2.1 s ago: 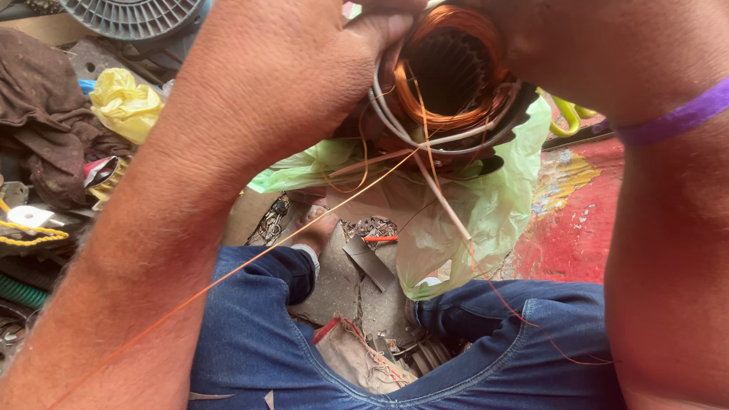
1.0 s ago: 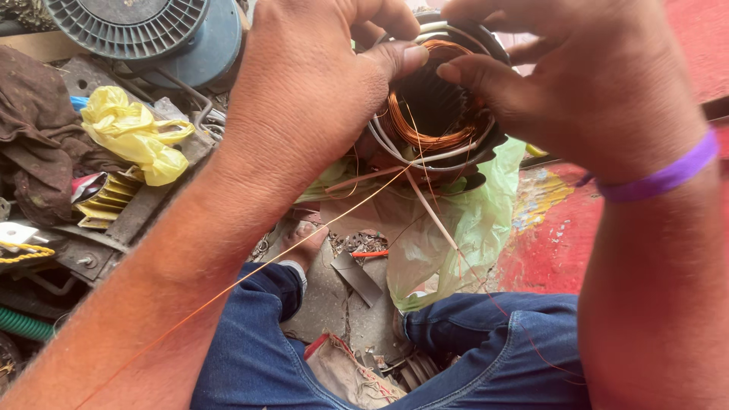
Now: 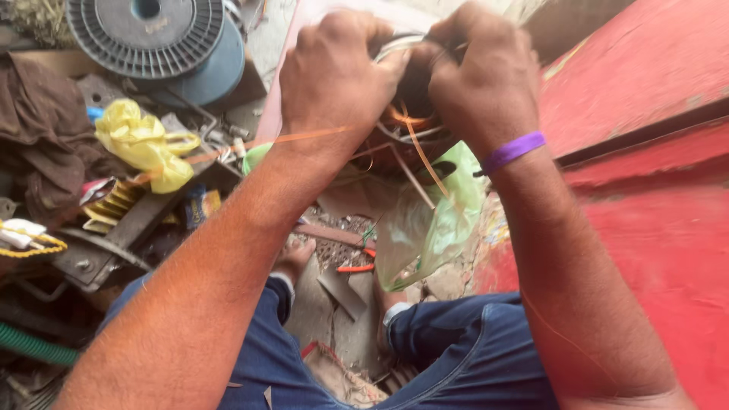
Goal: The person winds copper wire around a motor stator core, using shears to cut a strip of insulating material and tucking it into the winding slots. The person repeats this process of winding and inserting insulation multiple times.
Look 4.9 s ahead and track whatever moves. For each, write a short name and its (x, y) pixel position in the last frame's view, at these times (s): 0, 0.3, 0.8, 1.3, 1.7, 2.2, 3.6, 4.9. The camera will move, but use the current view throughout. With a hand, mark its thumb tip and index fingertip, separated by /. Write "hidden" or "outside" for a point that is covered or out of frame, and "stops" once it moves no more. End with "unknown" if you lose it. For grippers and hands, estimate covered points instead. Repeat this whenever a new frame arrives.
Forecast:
left hand: (407, 53)/(391, 36) (409, 65)/(394, 47) (389, 74)/(373, 67) (385, 70)/(366, 64) (390, 68)/(374, 58) (391, 70)/(367, 53) (381, 63)/(362, 56) (389, 79)/(372, 56)
right hand: (428, 55)/(446, 40) (420, 78)/(432, 35) (424, 70)/(425, 68) (423, 73)/(428, 73) (427, 61)/(432, 60) (427, 71)/(440, 75) (420, 60)/(405, 41) (417, 73)/(418, 44)

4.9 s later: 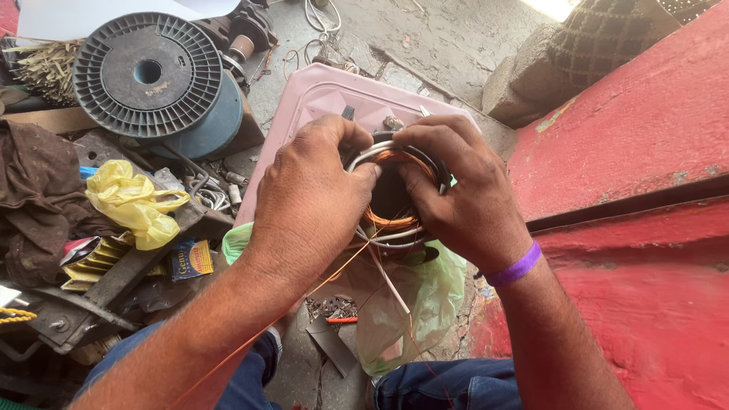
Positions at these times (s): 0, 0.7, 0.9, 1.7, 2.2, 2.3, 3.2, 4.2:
motor stator with copper windings: (394, 194) (393, 199) (395, 199) (385, 201) (383, 198) (382, 198) (385, 201) (389, 211)
left hand: (374, 171)/(358, 145) (355, 151)/(364, 144) (352, 150)/(361, 149) (358, 172)/(368, 150) (342, 165)/(356, 148) (333, 163)/(348, 146) (355, 180)/(357, 166) (372, 167)/(362, 152)
right hand: (402, 168)/(403, 141) (404, 167)/(405, 149) (406, 166)/(405, 146) (414, 171)/(388, 141) (405, 168)/(386, 138) (406, 168)/(389, 136) (402, 168)/(398, 141) (413, 162)/(398, 147)

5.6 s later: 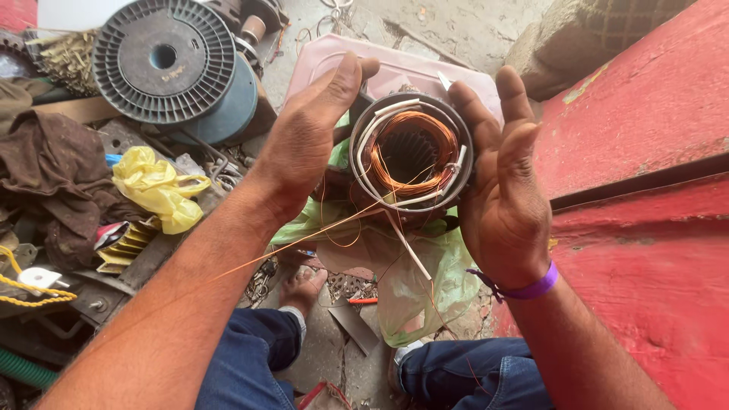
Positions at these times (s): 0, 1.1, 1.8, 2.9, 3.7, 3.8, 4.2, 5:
motor stator with copper windings: (407, 157) (387, 145) stops
yellow-handled shears: (447, 83) (447, 83) (447, 83) (447, 83) (533, 142) (527, 139) (474, 217) outside
long dark insulation strip: (354, 328) (354, 328) hidden hidden (363, 273) (367, 271) (376, 272) (326, 298)
left hand: (340, 58)/(376, 66) (227, 102)/(253, 86) (146, 112)/(184, 99) (287, 183)/(289, 152) (311, 305)/(328, 280) (313, 305)/(326, 265) (303, 292)/(313, 266) (198, 391)/(195, 331)
right hand: (541, 131)/(507, 75) (520, 212)/(497, 207) (394, 216)/(401, 221) (409, 408)/(392, 384) (536, 160)/(537, 134) (509, 159)/(518, 131) (540, 180)/(549, 152) outside

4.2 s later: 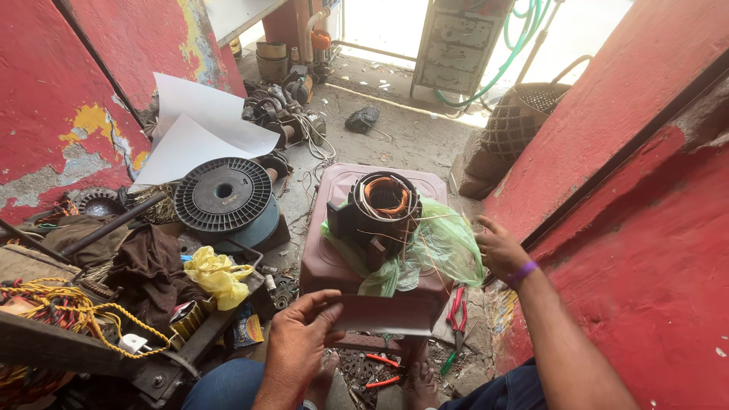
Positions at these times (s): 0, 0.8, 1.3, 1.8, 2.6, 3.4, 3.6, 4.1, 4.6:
yellow-handled shears: (436, 265) outside outside outside outside outside outside outside outside
long dark insulation strip: (382, 314) (350, 316) (375, 328) (384, 329) hidden hidden hidden hidden outside
small cut insulation piece: hidden hidden hidden hidden (335, 362) (340, 381) (341, 380) (342, 387) (332, 382)
left hand: (338, 308)/(340, 295) (291, 344)/(283, 317) (315, 354)/(309, 325) (320, 352)/(314, 323) (332, 358)/(329, 328) (338, 367)/(337, 341) (341, 368)/(340, 344) (345, 371)/(348, 352) (334, 370)/(336, 347)
right hand: (473, 235)/(474, 221) outside outside outside outside outside outside outside outside

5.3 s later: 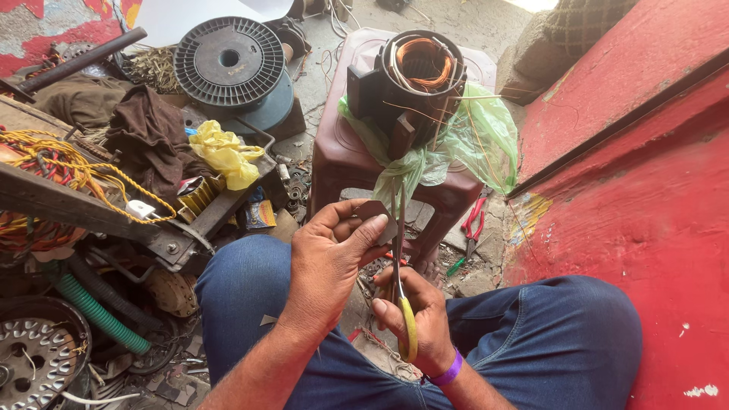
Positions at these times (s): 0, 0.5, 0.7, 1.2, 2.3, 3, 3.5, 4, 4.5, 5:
yellow-handled shears: (400, 287) (399, 287) (399, 287) (410, 276) (431, 269) (418, 287) (414, 284) (628, 135) (495, 104) (487, 97)
small cut insulation piece: (379, 222) (374, 223) (375, 223) (385, 236) (369, 238) (371, 250) (370, 252) (362, 252) (380, 81) (461, 14)
left hand: (378, 222)/(375, 206) (371, 221)/(369, 204) (370, 219)/(371, 205) (382, 232)/(377, 197) (370, 234)/(372, 202) (374, 238)/(380, 237) (373, 241)/(379, 239) (370, 229)/(372, 224) (376, 85)/(376, 88) outside/(447, 0)
right hand: (376, 304)/(376, 284) (382, 307)/(381, 291) (381, 305)/(381, 290) (390, 300)/(386, 274) (411, 288)/(409, 269) (402, 308)/(399, 275) (405, 299)/(403, 276) (596, 138)/(639, 130) (508, 91)/(504, 80) (468, 13)/(470, 2)

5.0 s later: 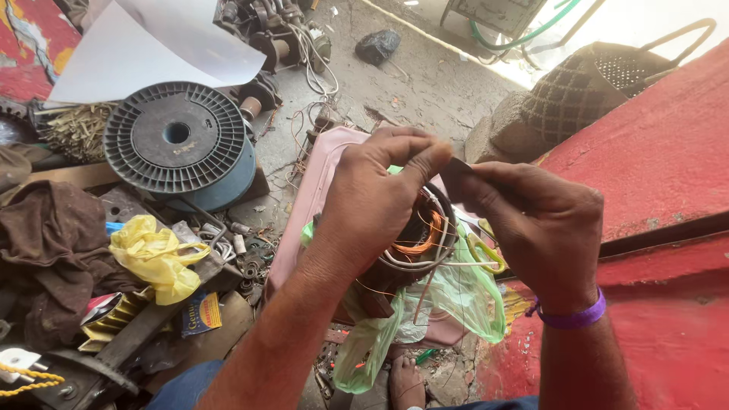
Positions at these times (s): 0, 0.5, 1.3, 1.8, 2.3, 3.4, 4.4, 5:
small cut insulation piece: (454, 177) (417, 186) (409, 188) (409, 191) (421, 193) (416, 194) (406, 188) (413, 190)
left hand: (440, 152)/(437, 148) (388, 209)/(377, 188) (379, 208)/(380, 207) (391, 208)/(386, 201) (414, 183)/(414, 173) (396, 203)/(404, 186) (388, 201)/(399, 179) (386, 203)/(399, 193)
right hand: (464, 181)/(467, 163) (434, 187)/(436, 175) (422, 195)/(423, 180) (421, 201)/(424, 189) (427, 205)/(428, 193) (439, 198)/(431, 190) (425, 201)/(423, 192) (431, 196)/(425, 189)

